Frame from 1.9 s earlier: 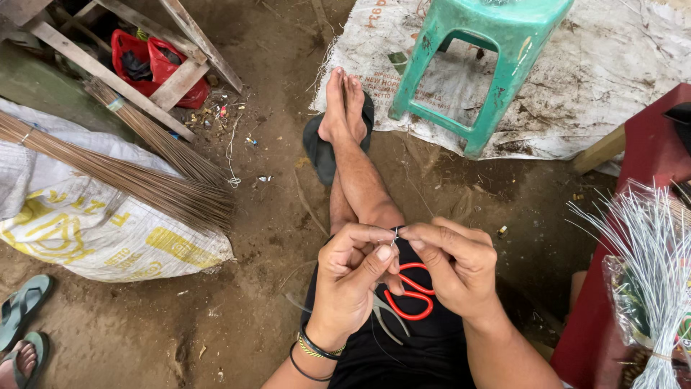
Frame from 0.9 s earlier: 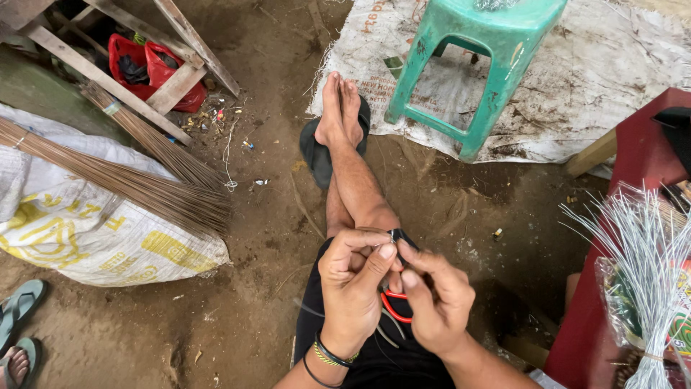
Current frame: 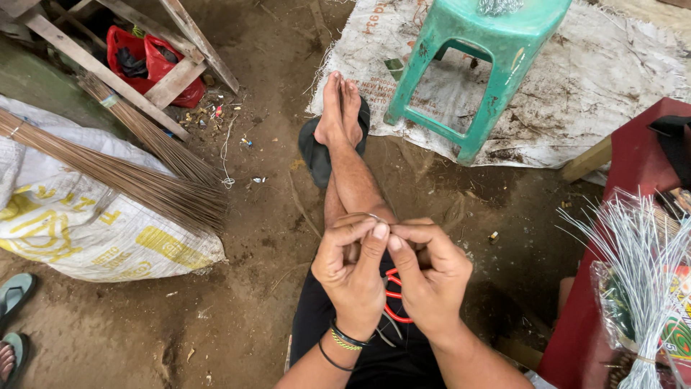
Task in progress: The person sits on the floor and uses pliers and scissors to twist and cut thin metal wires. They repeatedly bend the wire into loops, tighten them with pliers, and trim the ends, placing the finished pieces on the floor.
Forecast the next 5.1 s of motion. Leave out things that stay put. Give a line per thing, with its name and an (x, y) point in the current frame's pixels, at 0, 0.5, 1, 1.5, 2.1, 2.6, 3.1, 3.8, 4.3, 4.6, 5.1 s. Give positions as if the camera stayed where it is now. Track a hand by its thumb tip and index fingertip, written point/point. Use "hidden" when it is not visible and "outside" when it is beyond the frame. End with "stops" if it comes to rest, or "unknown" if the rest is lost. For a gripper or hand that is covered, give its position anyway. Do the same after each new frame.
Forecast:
thin silver wire strands: (378, 219) (396, 235) (395, 253) (388, 241) (389, 252) (390, 260) (387, 247) (383, 254) (388, 252) (386, 252) (384, 240)
left hand: (382, 231)/(370, 228) (402, 277)/(397, 245) (393, 259)/(387, 244) (376, 239)/(367, 238) (392, 262)/(393, 238) (397, 265)/(383, 255) (380, 246)/(380, 248) (390, 263)/(378, 251) (375, 241)/(370, 244) (387, 257)/(390, 232) (380, 242)/(372, 241)
right hand: (394, 238)/(394, 234) (407, 240)/(413, 240) (401, 255)/(407, 257) (389, 243)/(399, 246) (401, 249)/(408, 250) (405, 258)/(409, 257) (389, 249)/(403, 251) (396, 253)/(400, 255) (383, 252)/(393, 255) (401, 250)/(405, 249) (388, 242)/(399, 243)

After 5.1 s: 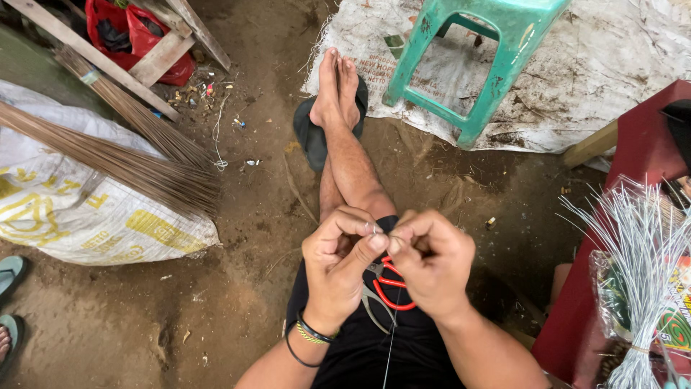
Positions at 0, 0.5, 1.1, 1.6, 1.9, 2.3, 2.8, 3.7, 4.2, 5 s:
thin silver wire strands: (383, 234) (383, 235) (372, 223) (368, 224) (397, 190) (428, 164) (433, 171) (427, 185) (429, 190) (430, 202)
grey metal pliers: (374, 304) (374, 304) (374, 304) (374, 304) (374, 304) (370, 297) (367, 295) (366, 303) (382, 342) (388, 250)
left hand: (379, 236)/(371, 235) (381, 246)/(378, 231) (369, 228)/(368, 224) (356, 234)/(358, 231) (357, 219)/(360, 223) (362, 224)/(362, 228) (370, 242)/(372, 250) (360, 245)/(362, 253) (365, 246)/(371, 253) (366, 256)/(370, 264)
right hand: (388, 236)/(399, 237) (398, 234)/(405, 235) (377, 230)/(388, 234) (384, 231)/(382, 217) (393, 218)/(408, 203) (373, 308)/(379, 289) (372, 321)/(379, 301) (381, 334)/(385, 316) (423, 369)/(395, 336) (382, 258)/(378, 233)

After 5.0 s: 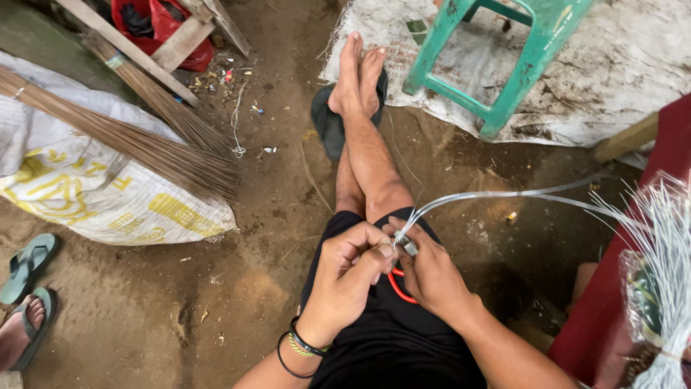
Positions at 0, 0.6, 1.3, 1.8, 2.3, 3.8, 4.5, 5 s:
thin silver wire strands: (453, 197) (451, 197) (452, 184) (460, 227) (466, 222) (455, 196) (463, 203) (462, 229)
grey metal pliers: (407, 244) (404, 249) (410, 245) (415, 255) (415, 258) (413, 263) stops
left hand: (385, 249)/(388, 258) (388, 253)/(389, 262) (387, 247)/(403, 270) (401, 263)/(398, 280) (400, 267)/(402, 282) (404, 273)/(403, 281) (390, 259)/(414, 286) (405, 268)/(409, 288)
right hand: (399, 252)/(397, 227) (397, 249)/(401, 232) (388, 246)/(401, 227) (391, 241)/(403, 226) (394, 241)/(405, 230) (394, 267)/(397, 247) (393, 268)/(401, 249) (392, 265)/(401, 243)

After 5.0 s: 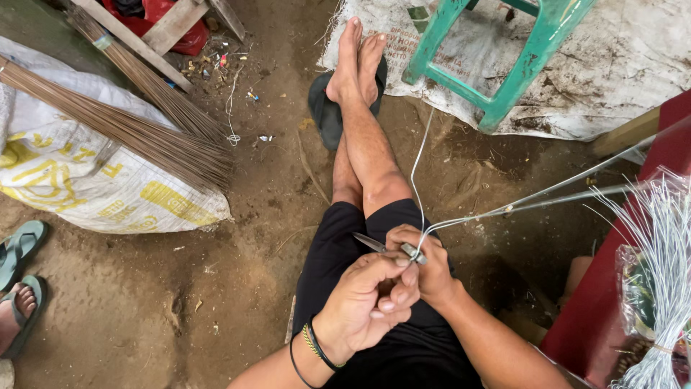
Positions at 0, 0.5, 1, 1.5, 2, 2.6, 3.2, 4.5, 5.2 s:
thin silver wire strands: (459, 220) (457, 214) (456, 220) (455, 222) (446, 199) (447, 201) (419, 206) (375, 207) (439, 211)
grey metal pliers: (413, 255) (414, 253) (414, 256) (416, 256) (407, 244) (403, 239) (394, 313) (403, 320) (403, 320)
left hand: (400, 260)/(404, 281) (403, 262)/(407, 283) (407, 264)/(411, 286) (409, 262)/(414, 285) (397, 247)/(407, 265) (394, 248)/(403, 261) (379, 247)/(384, 261) (380, 217)/(390, 221) (425, 225)/(420, 232)
right hand: (387, 257)/(396, 235) (387, 252)/(397, 228) (384, 258)/(397, 230) (391, 252)/(401, 234) (393, 258)/(401, 251) (387, 252)/(393, 237) (399, 338)/(409, 315) (396, 249)/(391, 234) (432, 220)/(428, 207)

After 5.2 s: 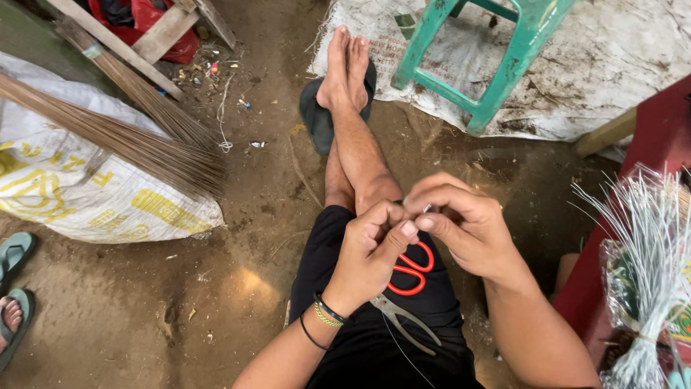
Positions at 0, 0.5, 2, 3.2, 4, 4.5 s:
thin silver wire strands: (425, 210) (419, 208) (463, 169) (418, 205) (382, 227) (359, 221)
left hand: (413, 223)/(409, 230) (407, 218)/(406, 217) (424, 213)/(434, 209) (408, 225)/(416, 231) (359, 192)/(367, 184) (345, 196)/(345, 177)
right hand: (419, 218)/(415, 206) (427, 197)/(427, 199) (514, 107)/(526, 115) (431, 181)/(428, 171) (422, 282)/(408, 276) (387, 293)/(380, 289)

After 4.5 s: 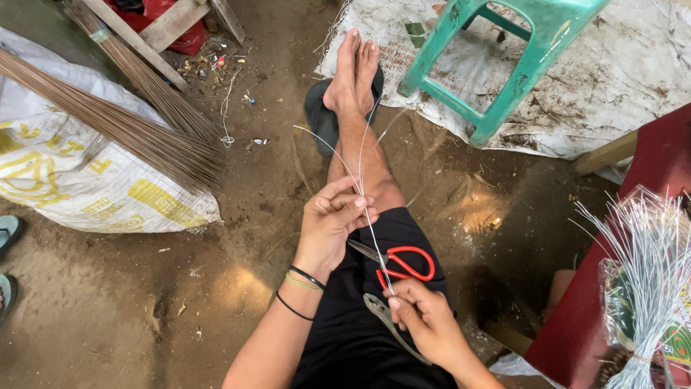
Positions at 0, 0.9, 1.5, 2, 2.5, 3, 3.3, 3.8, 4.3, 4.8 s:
thin silver wire strands: (370, 227) (389, 223) (376, 210) (368, 205) (359, 195) (400, 152) (400, 171) (390, 192) (414, 225) (414, 237)
red-handled scissors: (395, 265) (395, 265) (395, 265) (395, 265) (395, 265) (403, 271) (400, 266) (437, 274) (457, 265) (450, 263)
left hand: (360, 201)/(360, 182) (375, 167)/(375, 165) (355, 124)/(358, 122) (352, 110)/(358, 109) (384, 123)/(382, 121) (392, 164)/(388, 163) (393, 181)/(391, 178) (385, 201)/(381, 199) (409, 235)/(407, 233) (411, 245)/(408, 245)
right hand: (393, 301)/(386, 296) (425, 339)/(420, 330) (413, 324)/(411, 313) (388, 316)/(386, 309) (358, 297)/(353, 290) (403, 288)/(404, 259) (402, 291)/(388, 260) (430, 302)/(448, 270) (430, 306)/(406, 249) (407, 299)/(410, 263)

